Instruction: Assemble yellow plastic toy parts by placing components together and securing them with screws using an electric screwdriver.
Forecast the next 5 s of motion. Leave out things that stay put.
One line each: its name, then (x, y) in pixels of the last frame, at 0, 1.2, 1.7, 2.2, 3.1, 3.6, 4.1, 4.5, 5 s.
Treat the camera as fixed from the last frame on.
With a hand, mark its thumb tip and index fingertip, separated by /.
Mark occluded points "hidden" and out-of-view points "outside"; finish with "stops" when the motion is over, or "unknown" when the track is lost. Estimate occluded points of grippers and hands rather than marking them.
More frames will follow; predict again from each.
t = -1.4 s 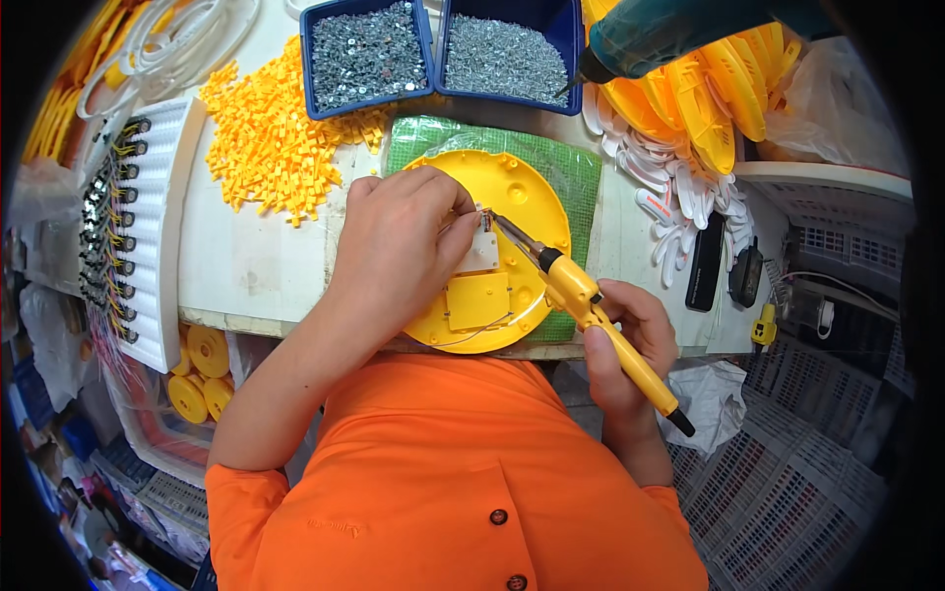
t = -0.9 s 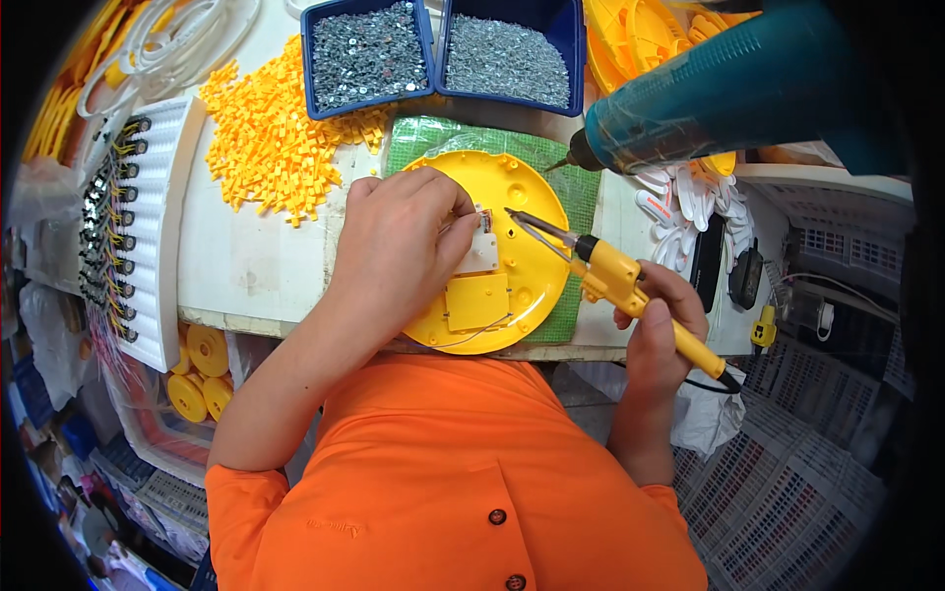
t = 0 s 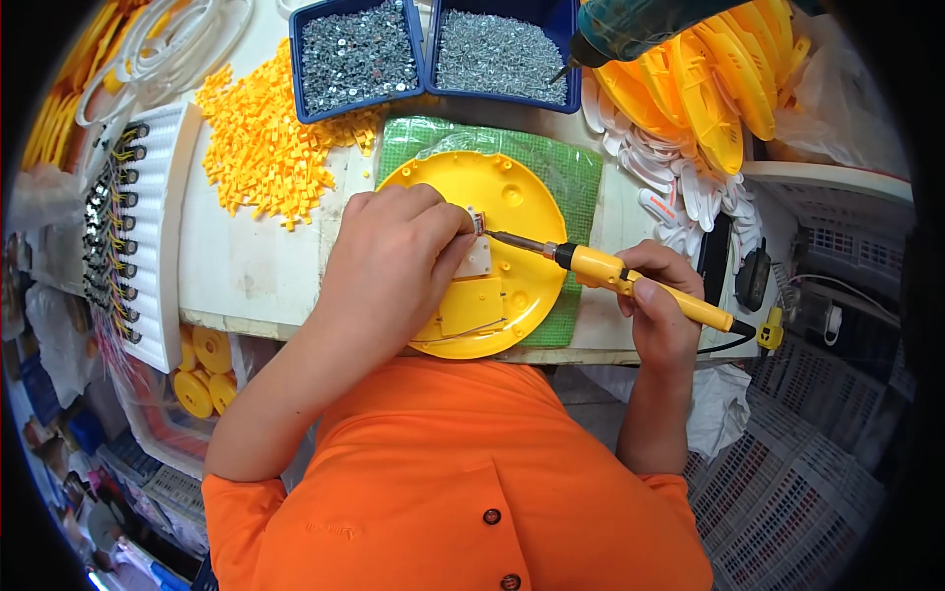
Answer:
yellow soldering iron: (613, 273) (670, 286) (783, 389) (786, 344) stops
yellow round toy base with electronics: (472, 254) hidden (457, 251) (450, 252) (449, 240) (448, 251) stops
small yellow switch cap: hidden hidden hidden hidden hidden (351, 244) (367, 266) (372, 275) (378, 273)
right hand: (638, 286)/(616, 257) (695, 309)/(673, 272) (784, 400)/(785, 386) (773, 346)/(766, 335) (383, 333)/(355, 304) (399, 292)/(385, 263) (396, 292)/(381, 269) (405, 291)/(384, 258) (402, 303)/(386, 269)

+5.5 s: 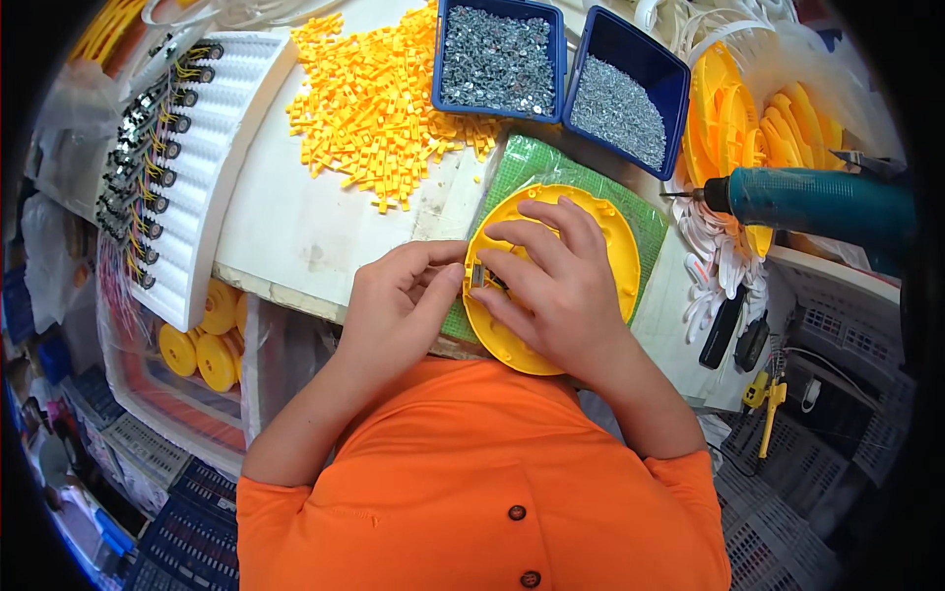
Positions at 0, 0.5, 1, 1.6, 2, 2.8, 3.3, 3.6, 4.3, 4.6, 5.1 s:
yellow round toy base with electronics: (552, 278) (558, 279) (551, 278) (552, 278) (555, 278) (555, 278) (543, 273) (546, 273) (572, 298) stops
white curved label strip: hidden hidden hidden (674, 238) (644, 222) (549, 185) (565, 186) (572, 187) (590, 193) stops
yellow round cover with center hole: hidden hidden hidden hidden hidden hidden (761, 189) (796, 196) (673, 365) (419, 258) (304, 235)
left hand: (452, 271)/(462, 248) (475, 267)/(472, 241) (464, 277)/(505, 268) (454, 269)/(493, 255) (488, 319)/(506, 250) (491, 317)/(506, 248) (478, 307)/(490, 247) (478, 305)/(491, 241) (601, 404)/(666, 398) (390, 379)/(382, 274) (196, 304)/(223, 232)
right hand: (484, 293)/(493, 262) (500, 290)/(504, 251) (556, 301)/(572, 246) (672, 244)/(672, 246) (673, 248)/(681, 236) (587, 211)/(588, 200) (748, 210)/(760, 205) (822, 210)/(824, 211) (769, 376)/(747, 373) (617, 230)/(597, 213) outside

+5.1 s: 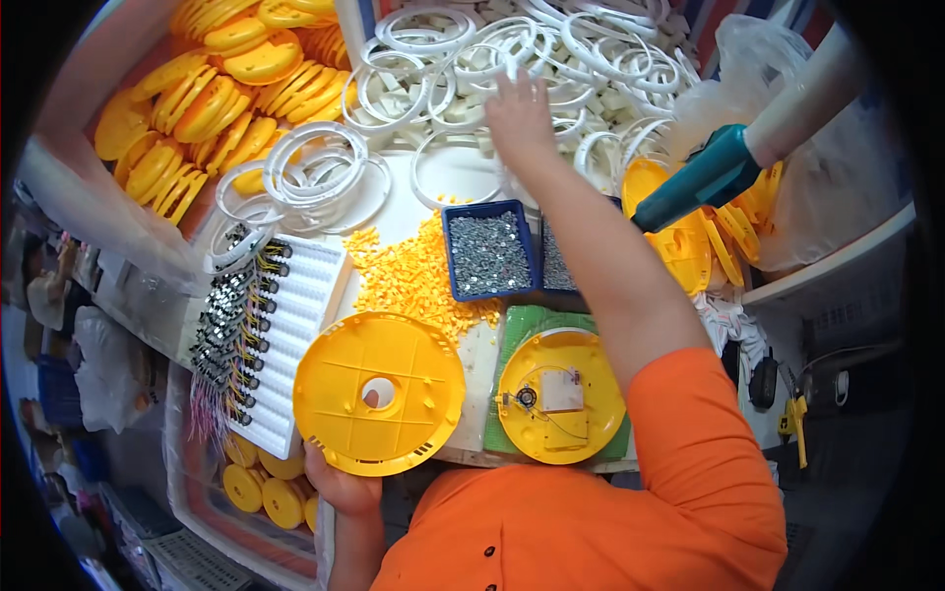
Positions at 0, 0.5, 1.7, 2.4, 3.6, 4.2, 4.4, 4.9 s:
yellow round cover with center hole: (378, 393) (399, 344) (433, 383) (434, 388) (500, 410) (521, 347) (607, 379) (599, 409)
white plastic ring: hidden (410, 296) (434, 396) (435, 395) (503, 410) (524, 346) (608, 376) (580, 411)
left hand: (300, 438)/(317, 390) (327, 397)/(346, 350) (317, 426)/(348, 368) (326, 444)/(370, 374) (423, 360)/(429, 375) (412, 330)/(440, 314) (480, 342)/(504, 331) (487, 361)/(482, 337)
right hand: (495, 113)/(487, 96) (531, 281)/(491, 289) (519, 343)/(511, 314) (521, 347)/(514, 318) (574, 379)/(575, 393) (627, 363)/(548, 352) (632, 379)/(583, 352) (615, 436)/(633, 395)

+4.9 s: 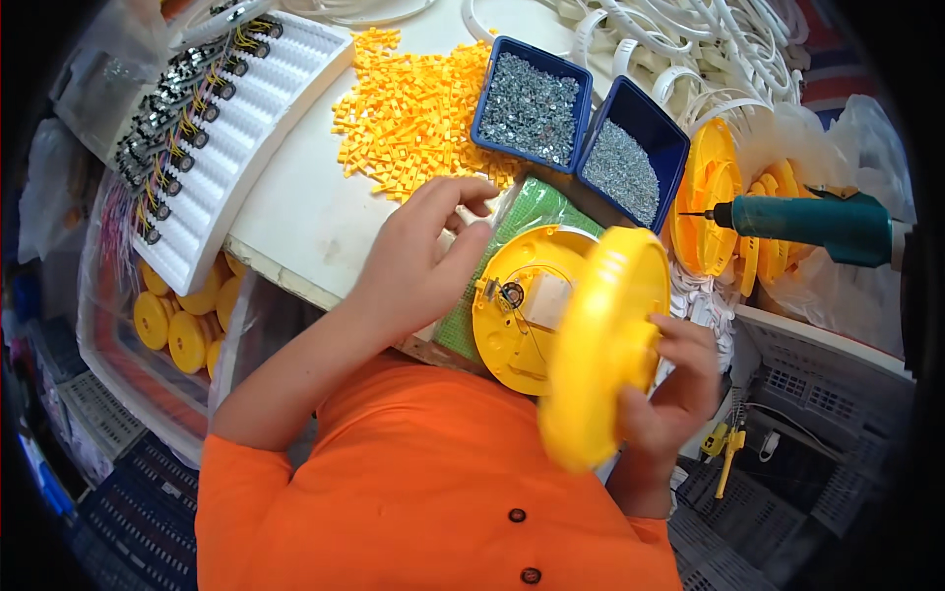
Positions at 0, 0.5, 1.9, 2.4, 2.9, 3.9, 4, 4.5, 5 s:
yellow round toy base with electronics: (534, 310) (545, 304) (629, 331) (576, 293) (582, 295) (582, 295) (582, 295) (569, 296) (563, 297)
white curved label strip: (577, 230) hidden (610, 317) hidden hidden hidden hidden hidden hidden
yellow round cover with center hole: (605, 347) (560, 312) (607, 294) hidden hidden hidden hidden hidden hidden
left hand: (491, 229)/(493, 198) (482, 280)/(500, 246) (550, 355)/(568, 260) (482, 330)/(517, 321) (547, 260)/(580, 244) (602, 178)/(603, 171) (584, 210)/(588, 202) (513, 322)/(528, 309) (603, 161)/(609, 153)
right hand: (611, 388)/(652, 350) (561, 340)/(590, 299) (647, 383)/(642, 304) (590, 352)/(595, 344) (628, 179)/(634, 176) (628, 259)/(631, 244) (634, 187)/(639, 179) (647, 201)/(651, 198) (627, 259)/(628, 253)

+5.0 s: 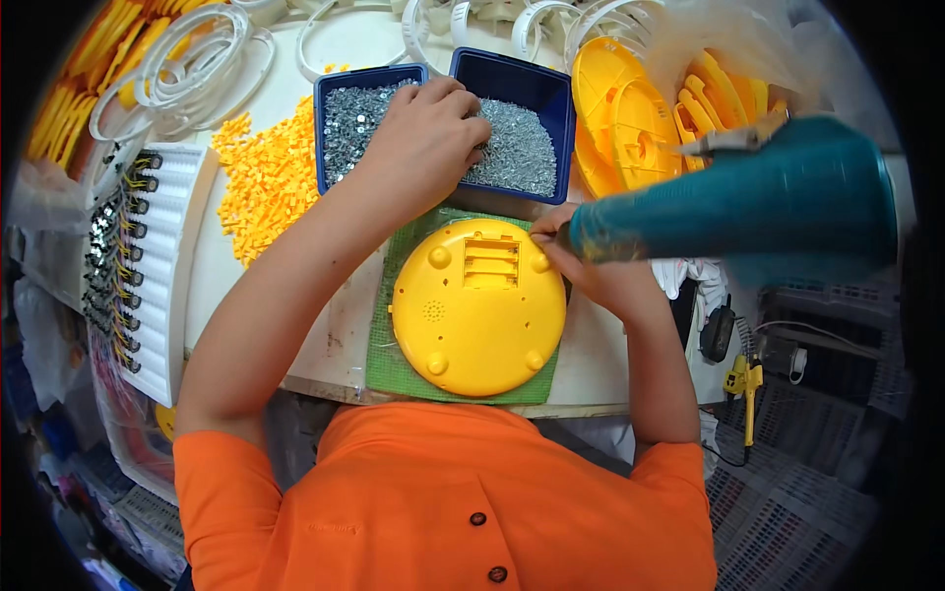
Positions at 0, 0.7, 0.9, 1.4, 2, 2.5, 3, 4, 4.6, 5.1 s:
teal hanging electric screwdriver: (746, 207) (746, 207) (746, 207) (746, 207) (746, 207) (746, 207) (746, 207) (746, 207) (746, 207) (728, 230)
left hand: (480, 148)/(483, 136) (459, 222)/(445, 220) (451, 231)/(442, 226) (474, 164)/(479, 149) (482, 151)/(481, 141) (424, 226)/(420, 221) (396, 295)/(398, 281) (490, 122)/(487, 111) (441, 312)/(444, 299) (434, 384)/(451, 370)
right hand: (547, 239)/(546, 232) (538, 175)/(540, 160) (522, 160)/(528, 151) (572, 200)/(573, 186) (573, 315)/(573, 305) (593, 248)/(593, 232) (532, 143)/(536, 136) (527, 390)/(530, 383) (591, 343)/(614, 306) (788, 323)/(634, 179)

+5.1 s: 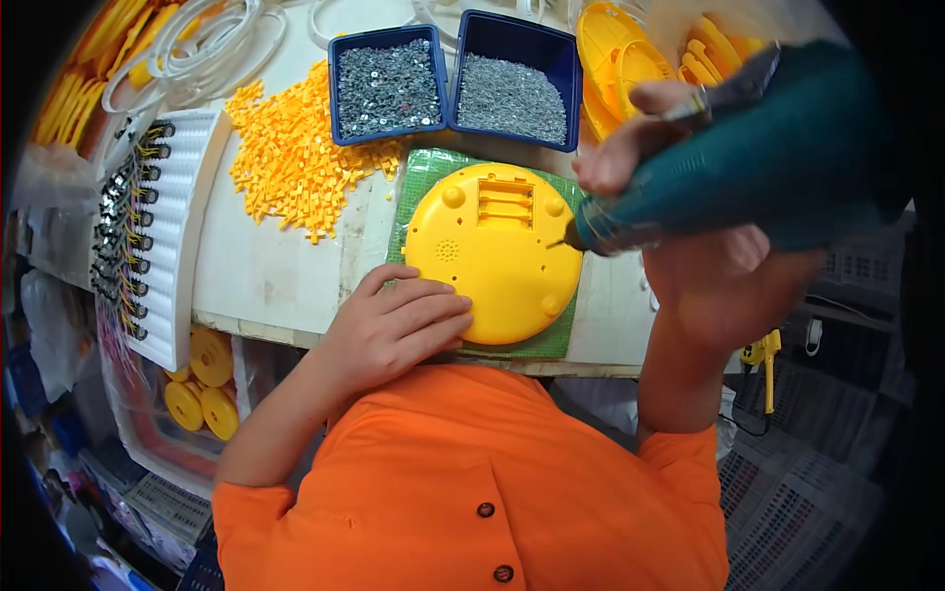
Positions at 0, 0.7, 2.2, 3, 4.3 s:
yellow round toy base with electronics: (493, 253) (495, 263) (495, 259) (498, 263) (496, 273)
teal hanging electric screwdriver: (738, 163) (665, 247) (646, 197) (671, 145) (691, 209)
left hand: (448, 336)/(466, 320) (546, 219)/(523, 185) (459, 254)/(427, 193) (483, 219)/(459, 148) (552, 231)/(537, 194)
right hand: (810, 215)/(638, 83) (715, 275)/(598, 194) (698, 215)/(470, 114) (710, 146)/(521, 56) (745, 243)/(634, 127)

